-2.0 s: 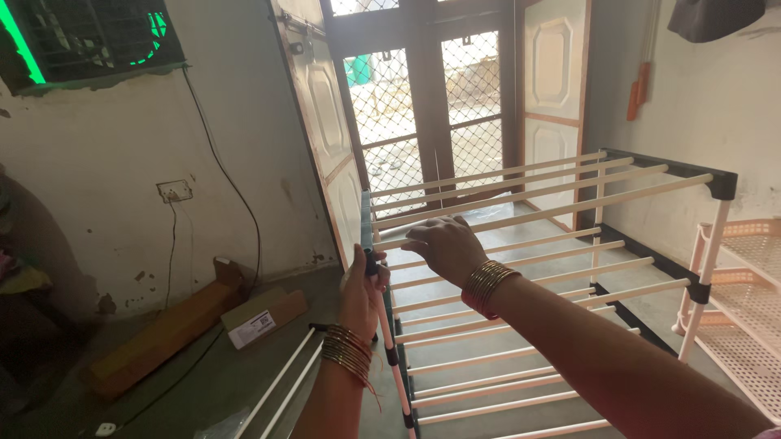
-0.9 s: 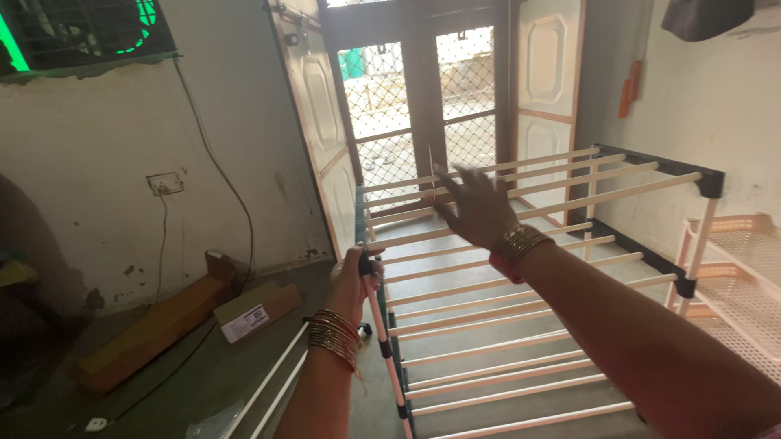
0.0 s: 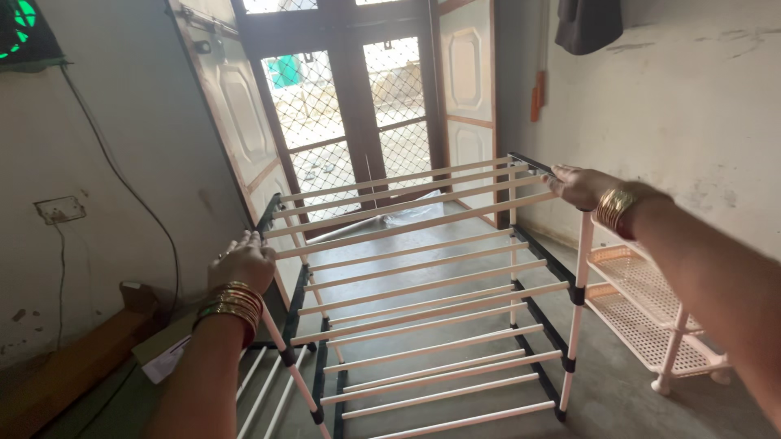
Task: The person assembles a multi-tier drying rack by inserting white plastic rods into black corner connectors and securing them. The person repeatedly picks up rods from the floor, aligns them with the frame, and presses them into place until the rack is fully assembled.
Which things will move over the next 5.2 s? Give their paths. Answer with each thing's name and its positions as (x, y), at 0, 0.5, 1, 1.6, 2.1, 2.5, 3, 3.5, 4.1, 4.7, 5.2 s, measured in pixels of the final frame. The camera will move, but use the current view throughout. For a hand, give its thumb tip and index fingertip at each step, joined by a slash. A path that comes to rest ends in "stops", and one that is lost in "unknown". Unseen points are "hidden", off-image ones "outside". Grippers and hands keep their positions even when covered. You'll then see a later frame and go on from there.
white and black multi-tier rack: (427, 305) (433, 308) (442, 294) (453, 306) (438, 299) (437, 301) (439, 297) (439, 303) (437, 301) (449, 307) (447, 313)
left hand: (262, 247)/(252, 234) (273, 246)/(271, 239) (288, 221)/(289, 217) (297, 229)/(296, 219) (257, 224)/(254, 231) (272, 232)/(265, 227) (267, 241)/(268, 236) (263, 260)/(267, 281) (273, 299)/(269, 295) (336, 429)/(331, 426) (337, 435)/(341, 432)
right hand: (541, 181)/(555, 169) (543, 184)/(551, 176) (541, 188)/(545, 182) (551, 180)/(558, 177) (590, 194)/(588, 192) (596, 207)/(589, 209) (584, 228)/(582, 232) (577, 261)/(572, 263) (573, 293)/(579, 290) (568, 384)/(570, 379) (576, 391)/(569, 386)

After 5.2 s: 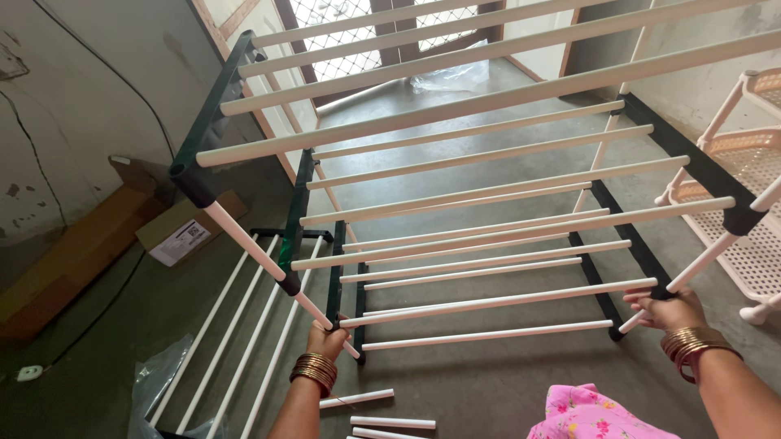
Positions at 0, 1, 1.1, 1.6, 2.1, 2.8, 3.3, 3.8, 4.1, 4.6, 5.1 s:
white and black multi-tier rack: (482, 195) (483, 199) (483, 200) (476, 203) (477, 208) (473, 207) (477, 210) stops
left hand: (347, 328)/(352, 325) (340, 308)/(347, 309) (343, 310)/(347, 313) (344, 313)/(349, 315) (329, 310)/(340, 318) (332, 314)/(346, 318) (335, 316)/(346, 322) (334, 319)/(348, 321) (335, 319)/(349, 324) (340, 323)/(358, 316) (344, 312)/(356, 320)
right hand: (639, 299)/(630, 292) (370, 320)/(377, 315) (368, 315)/(377, 314) (367, 311)/(376, 309) (368, 315)/(376, 312) (365, 320)/(369, 314) (360, 318)/(376, 322) (360, 322)/(378, 324) (358, 319)/(376, 321) (368, 322)/(383, 323) (364, 323)/(383, 322)

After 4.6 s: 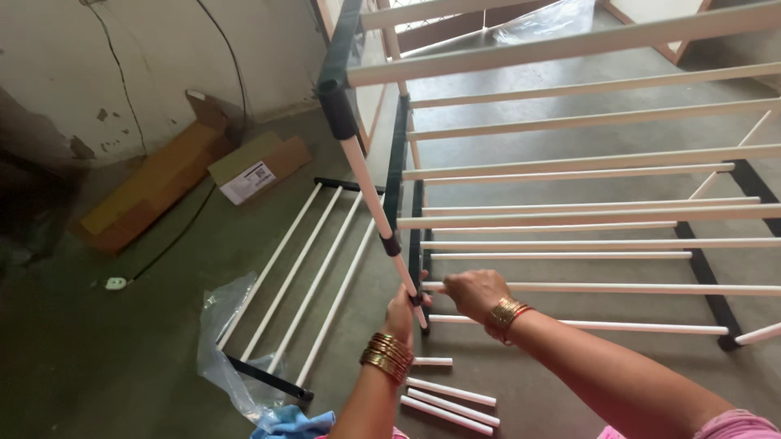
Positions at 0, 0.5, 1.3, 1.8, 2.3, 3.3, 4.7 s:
white and black multi-tier rack: (567, 183) (566, 184) (561, 192) (564, 193) (564, 190) (563, 189) (589, 169)
left hand: (401, 283)/(420, 279) (407, 273)/(417, 282) (413, 271)/(413, 282) (411, 270)/(413, 280) (406, 267)/(415, 274) (406, 267)/(415, 274) (394, 252)/(399, 231)
right hand: (433, 286)/(448, 290) (430, 287)/(449, 289) (425, 290)/(418, 290) (424, 290)/(423, 291) (425, 291)/(421, 290) (427, 290)/(423, 289) outside

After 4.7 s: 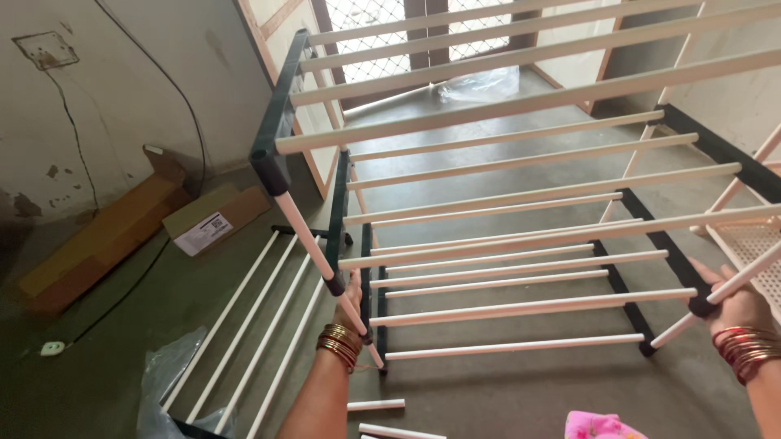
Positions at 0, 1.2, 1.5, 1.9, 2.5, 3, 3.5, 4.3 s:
white and black multi-tier rack: (512, 207) (528, 210) (528, 210) (531, 233) (520, 262) stops
bunch of short white rods: (393, 426) (393, 426) (393, 426) (393, 426) (393, 426) (393, 426) outside (406, 404)
left hand: (353, 292)/(357, 272) (255, 202)/(279, 187) (307, 142)/(314, 134) (257, 126)/(254, 114) (339, 287)/(315, 265) outside/(393, 402) (405, 433)/(407, 398) (409, 403)/(411, 390)
right hand: (753, 269)/(728, 257) outside/(764, 202) outside outside (606, 300)/(638, 240) (469, 416)/(458, 364) (465, 416)/(455, 368) (461, 415)/(452, 376)

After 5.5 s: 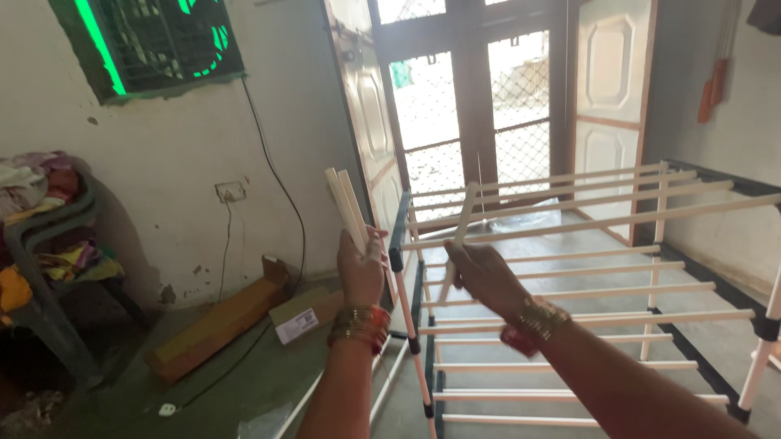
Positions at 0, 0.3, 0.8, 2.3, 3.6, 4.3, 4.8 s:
white and black multi-tier rack: (567, 311) (568, 313) (569, 320) (564, 330) (643, 324) (686, 329) (666, 329)
bunch of short white rods: (350, 213) (364, 227) (359, 232) (370, 248) (534, 201) (584, 191) (574, 188)
short white rod: (458, 244) (424, 213) (407, 212) (400, 215) outside outside outside
left hand: (377, 238)/(377, 231) (384, 248)/(382, 246) (384, 254)/(383, 250) (405, 263)/(400, 252) (526, 228)/(519, 223) (582, 213)/(579, 217) (576, 210)/(576, 217)
right hand: (448, 246)/(453, 275) (409, 216)/(403, 226) (391, 228)/(404, 247) (396, 249)/(401, 253) (745, 240)/(764, 260) outside outside

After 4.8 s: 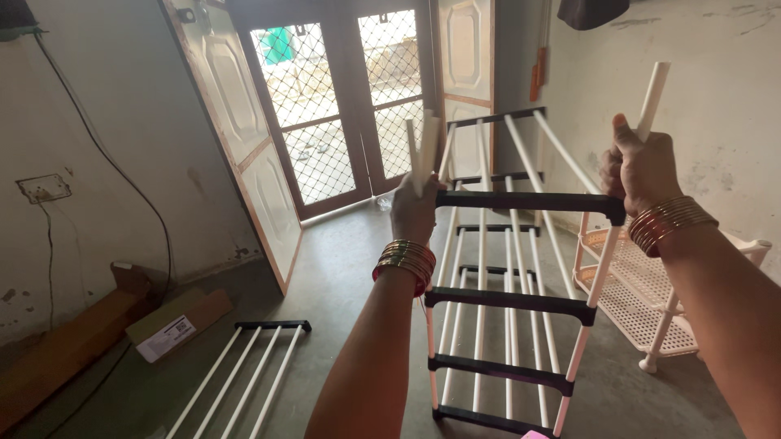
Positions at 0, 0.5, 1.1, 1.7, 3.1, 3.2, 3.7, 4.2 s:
white and black multi-tier rack: (506, 268) (486, 283) (486, 283) (483, 282) (474, 278) stops
bunch of short white rods: (425, 154) (384, 105) (407, 144) (399, 180) (397, 192) (394, 192) (391, 200) (390, 203)
short white rod: (642, 130) (603, 124) stops
short white rod: hidden hidden (415, 127) (439, 132) (442, 137) (443, 137) (439, 135) (435, 135)
left hand: (434, 175)/(436, 181) (409, 133)/(408, 131) (425, 176)/(423, 171) (428, 194)/(424, 201) (417, 203)/(421, 198) (415, 202)/(421, 198) (415, 208)/(420, 198) (418, 212)/(421, 202)
right hand: (618, 111)/(629, 153) (560, 119)/(590, 106) (419, 174)/(423, 172) (425, 176)/(426, 183) (425, 176)/(429, 186) (424, 176)/(427, 186) (423, 180)/(423, 182) (422, 175)/(421, 182)

